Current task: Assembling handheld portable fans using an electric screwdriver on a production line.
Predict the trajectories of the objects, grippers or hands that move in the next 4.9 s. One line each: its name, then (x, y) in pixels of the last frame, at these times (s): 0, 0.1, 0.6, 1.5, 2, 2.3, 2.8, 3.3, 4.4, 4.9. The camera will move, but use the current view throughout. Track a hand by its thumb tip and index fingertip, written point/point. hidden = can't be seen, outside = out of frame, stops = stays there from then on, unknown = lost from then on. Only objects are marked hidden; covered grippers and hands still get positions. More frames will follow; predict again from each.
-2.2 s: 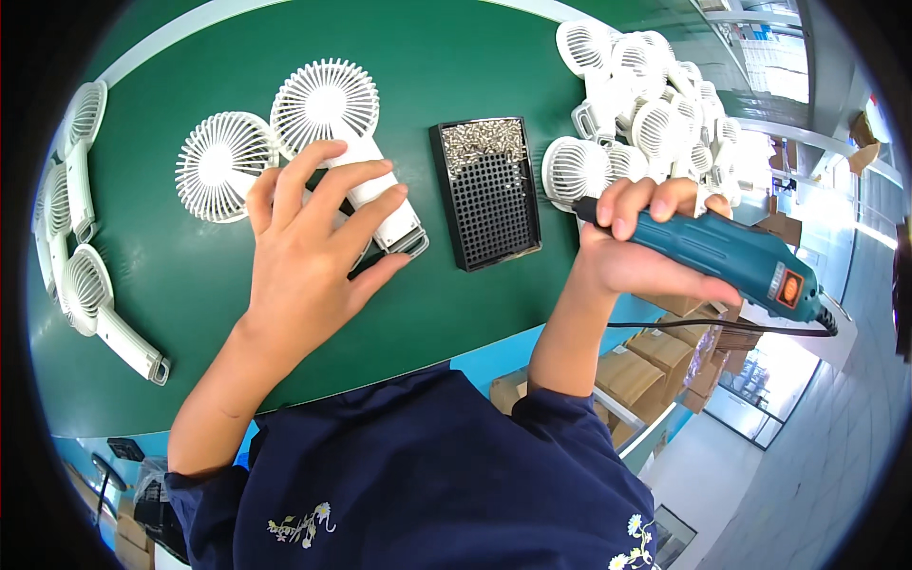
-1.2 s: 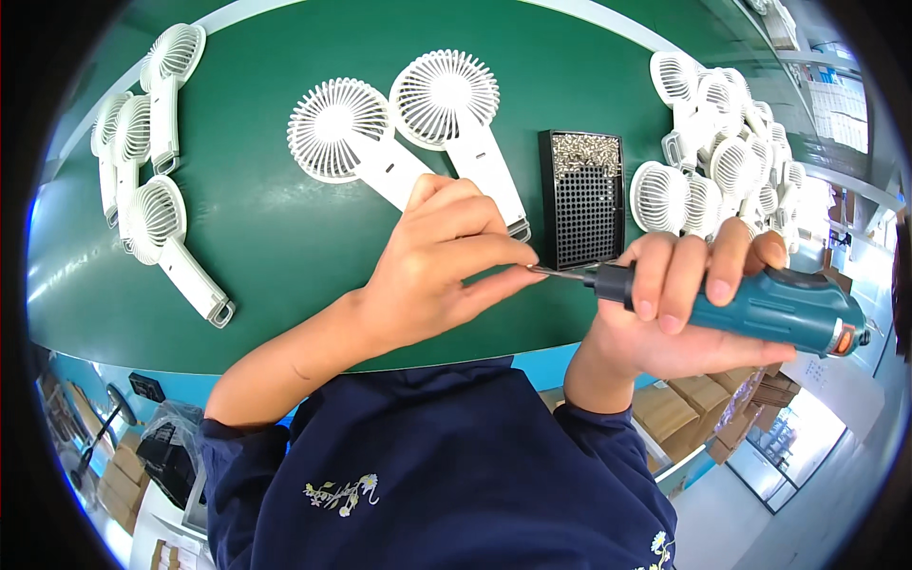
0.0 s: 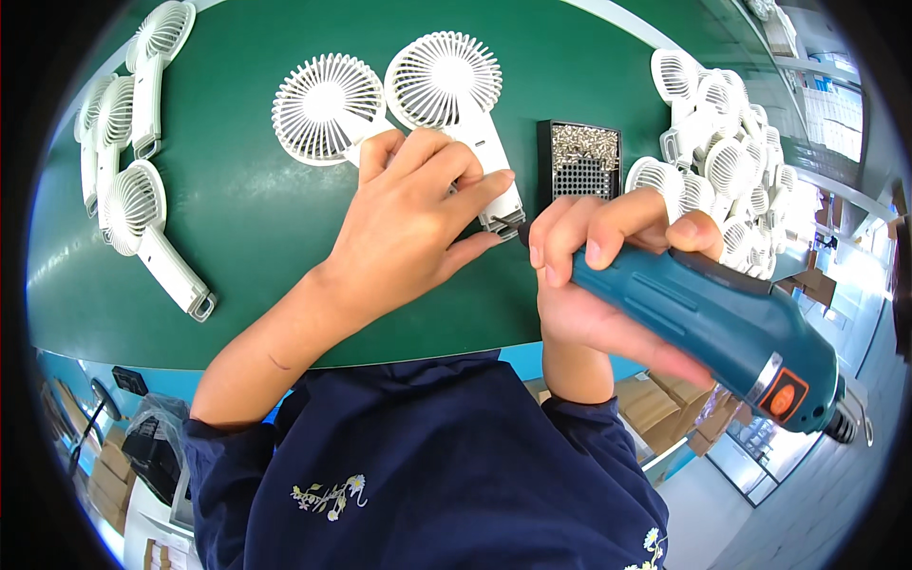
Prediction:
teal electric screwdriver: (698, 321) (696, 328) (758, 294) (750, 263) (749, 284) (730, 262) (735, 282) (739, 293) (726, 362) (707, 398)
white handheld fan: (359, 134) (358, 135) (382, 164) stops
left hand: (475, 242)/(503, 183) (474, 240)/(504, 183) (471, 238)/(501, 182) (490, 249)/(517, 205) (505, 248)/(533, 187) (508, 245)/(528, 209) (555, 244)/(576, 221) (562, 241)/(564, 232) (505, 303)/(506, 294) (481, 297)/(474, 286)
right hand: (706, 405)/(697, 229) (699, 420)/(686, 239) (761, 374)/(792, 237) (758, 337)/(769, 201) (773, 350)/(785, 235) (754, 320)/(746, 221) (756, 338)/(760, 245) (764, 343)/(756, 258) (751, 415)/(754, 309) (728, 446)/(708, 343)

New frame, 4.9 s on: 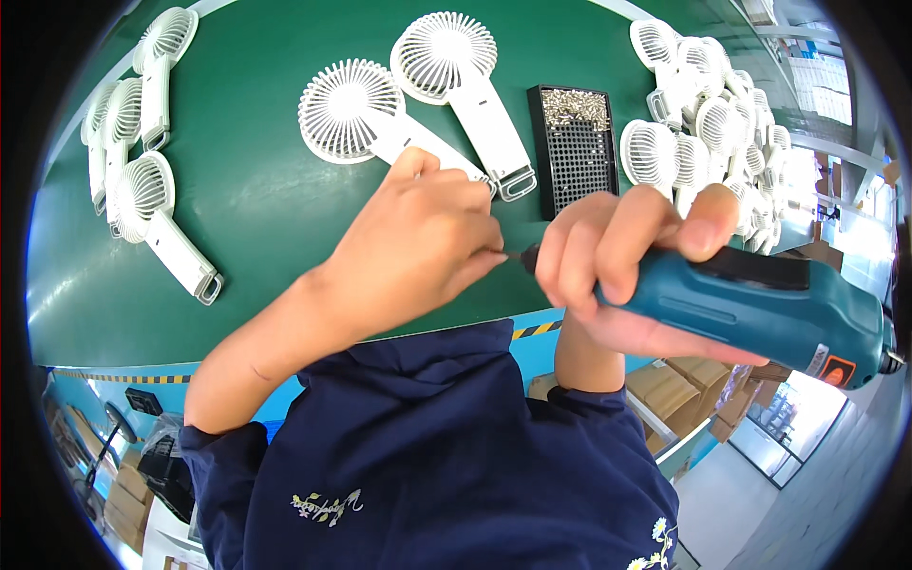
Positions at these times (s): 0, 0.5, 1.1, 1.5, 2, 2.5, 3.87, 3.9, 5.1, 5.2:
teal electric screwdriver: (734, 306) (710, 245) (696, 213) (699, 220) (731, 278) (727, 248) (680, 292) (678, 290) (647, 142) (590, 130)
left hand: (490, 257)/(482, 246) (482, 191)/(480, 182) (480, 194)/(476, 188) (478, 195)/(470, 194) (491, 217)/(492, 206) (491, 236)/(489, 211) (465, 222)/(470, 203) (463, 223)/(470, 202) (442, 216)/(448, 180) (421, 220)/(419, 186)
right hand: (764, 370)/(720, 229) (736, 351)/(716, 143) (731, 322)/(679, 126) (716, 339)/(648, 143) (775, 371)/(759, 195) (781, 324)/(755, 172) (717, 396)/(687, 199) (711, 396)/(678, 198) (693, 177)/(609, 112) (604, 146)/(565, 101)

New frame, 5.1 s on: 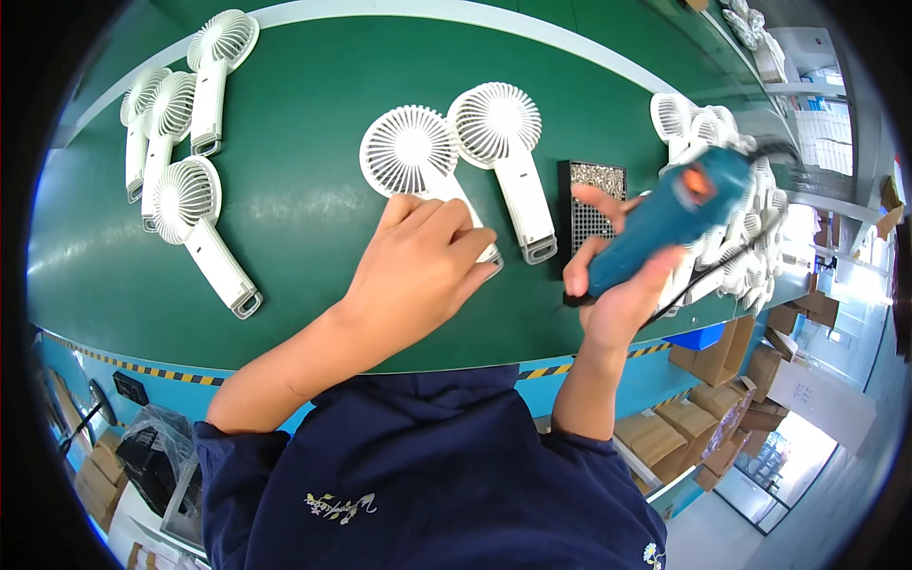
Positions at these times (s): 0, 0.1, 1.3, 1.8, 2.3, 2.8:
teal electric screwdriver: (658, 225) (613, 210) (583, 184) (542, 154) (535, 257) (520, 261)
white handheld fan: (435, 182) (432, 186) (467, 156) (452, 106) (483, 71) (483, 71)
white handheld fan: (512, 161) (512, 161) (543, 167) (523, 127) (559, 95) (559, 95)
left hand: (476, 268)/(486, 239) (457, 270)/(461, 241) (495, 194)/(485, 177) (463, 173)/(436, 112) outside outside
right hand: (692, 259)/(629, 193) (624, 230)/(593, 179) (517, 207)/(545, 189) (492, 178)/(514, 176) (491, 290)/(518, 236) (462, 311)/(465, 297)

